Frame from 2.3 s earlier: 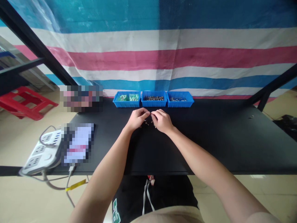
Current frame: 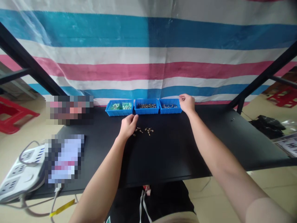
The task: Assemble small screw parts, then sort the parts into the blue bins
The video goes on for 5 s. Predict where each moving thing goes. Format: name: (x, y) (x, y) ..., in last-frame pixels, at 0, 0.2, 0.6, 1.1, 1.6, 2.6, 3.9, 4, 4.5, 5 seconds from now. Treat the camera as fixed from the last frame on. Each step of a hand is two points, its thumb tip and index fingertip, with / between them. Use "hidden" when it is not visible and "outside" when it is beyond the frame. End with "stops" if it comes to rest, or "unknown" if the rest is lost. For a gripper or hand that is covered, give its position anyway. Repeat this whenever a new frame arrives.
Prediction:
small metal screw: hidden hidden hidden hidden hidden (143, 127) (146, 122) (146, 122) (146, 121) (143, 119)
left hand: (138, 115)/(136, 122) (138, 115)/(136, 123) (138, 116)/(135, 124) (138, 116)/(135, 124) (138, 118)/(138, 122) (141, 127)/(143, 129) (147, 123)/(147, 123) (147, 123)/(147, 123) (146, 124)/(146, 122) (143, 122)/(144, 120)
right hand: (181, 99)/(178, 97) (175, 102)/(174, 102) (173, 106)/(172, 103) (157, 96)/(156, 98) (152, 108)/(151, 108) (144, 129)/(144, 130) (147, 121)/(146, 121) (148, 121)/(147, 122) (146, 123)/(145, 123) (145, 126)/(142, 118)

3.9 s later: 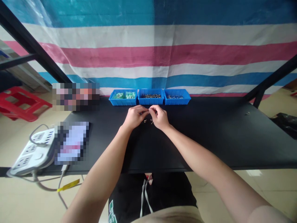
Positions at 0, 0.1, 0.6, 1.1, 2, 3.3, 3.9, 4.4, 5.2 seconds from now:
small metal screw: (149, 110) (149, 110) (149, 109) (146, 107) (145, 108) (144, 108) (145, 109) (146, 107) (155, 103)
left hand: (149, 111)/(150, 112) (149, 111)/(150, 112) (148, 112)/(149, 111) (146, 110)/(146, 109) (144, 112)/(146, 106) (144, 113)/(146, 106) (144, 113)/(147, 107) (145, 112)/(146, 105) (141, 112)/(142, 105)
right hand: (150, 109)/(149, 109) (150, 109)/(149, 111) (148, 111)/(147, 112) (147, 114)/(144, 106) (145, 115)/(143, 108) (145, 114)/(142, 109) (145, 114)/(142, 109) (147, 113)/(144, 108) (156, 107)/(153, 102)

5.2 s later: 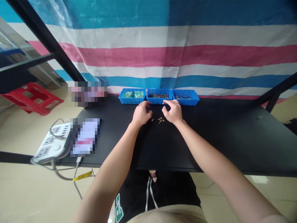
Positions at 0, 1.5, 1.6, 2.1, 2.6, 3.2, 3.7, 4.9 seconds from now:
small metal screw: hidden hidden hidden hidden (158, 116) (159, 111) (159, 109) (155, 108)
left hand: (149, 111)/(151, 104) (147, 111)/(152, 108) (147, 112)/(152, 108) (149, 113)/(152, 109) (149, 112)/(153, 109) (157, 114)/(160, 110) (159, 110)/(160, 110) (155, 110)/(151, 103)
right hand: (164, 107)/(162, 102) (155, 118)/(154, 117) (155, 118)/(154, 117) (156, 117)/(159, 118) (158, 116)/(157, 117) (160, 111)/(158, 111) (160, 110)/(159, 109) (158, 115)/(153, 107)

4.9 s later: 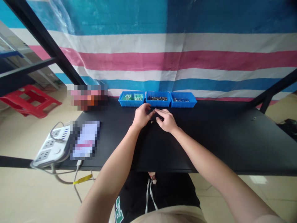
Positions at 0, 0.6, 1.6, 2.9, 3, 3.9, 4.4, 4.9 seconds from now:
small metal screw: (155, 110) (166, 96) hidden hidden hidden hidden hidden hidden
left hand: (154, 112)/(151, 106) (148, 112)/(151, 109) (146, 111)/(149, 110) (159, 118)/(160, 112) (162, 119)/(162, 113) (157, 116)/(157, 116) (158, 115)/(157, 114) (157, 113)/(155, 113)
right hand: (158, 118)/(153, 110) (166, 104)/(165, 94) (156, 122)/(157, 114) (157, 112)/(161, 109) (156, 113)/(160, 110) (156, 113)/(158, 115) (159, 110)/(159, 114) (159, 112)/(155, 110)

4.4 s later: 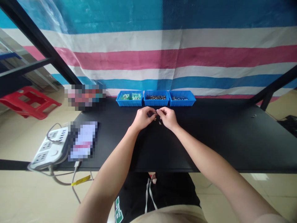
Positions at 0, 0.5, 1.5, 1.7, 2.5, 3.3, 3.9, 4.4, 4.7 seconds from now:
small metal screw: (156, 111) (154, 110) (152, 96) hidden hidden hidden hidden hidden hidden
small metal screw: (155, 120) (155, 120) (155, 120) (155, 120) (155, 120) (154, 118) (156, 112) stops
left hand: (156, 115)/(155, 114) (154, 112)/(153, 112) (148, 109)/(148, 109) (148, 110)/(148, 110) (146, 113)/(149, 111) (149, 115)/(152, 114) (153, 116)/(158, 112) (156, 113)/(157, 112) (154, 115)/(154, 115)
right hand: (156, 110)/(157, 113) (157, 111)/(153, 110) (154, 101)/(151, 95) (149, 98)/(148, 96) (151, 120)/(152, 114) (155, 120)/(153, 120) (157, 114)/(156, 113) stops

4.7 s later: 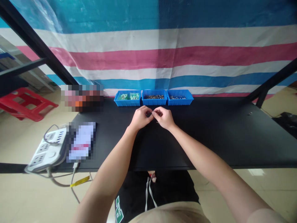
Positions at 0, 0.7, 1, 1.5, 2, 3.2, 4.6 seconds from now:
small metal screw: (153, 112) (151, 109) (152, 109) (154, 105) hidden hidden hidden
small metal screw: (158, 122) (158, 122) (158, 122) (158, 122) (158, 122) hidden (156, 113)
left hand: (152, 114)/(152, 114) (151, 112)/(150, 113) (151, 112)/(150, 113) (148, 109)/(147, 107) (145, 111)/(146, 109) (146, 113)/(148, 112) (156, 115)/(156, 115)
right hand: (153, 112)/(153, 113) (154, 113)/(150, 110) (154, 113)/(150, 109) (158, 110)/(154, 103) (148, 103)/(146, 92) (154, 122)/(152, 116) (155, 111)/(156, 114)

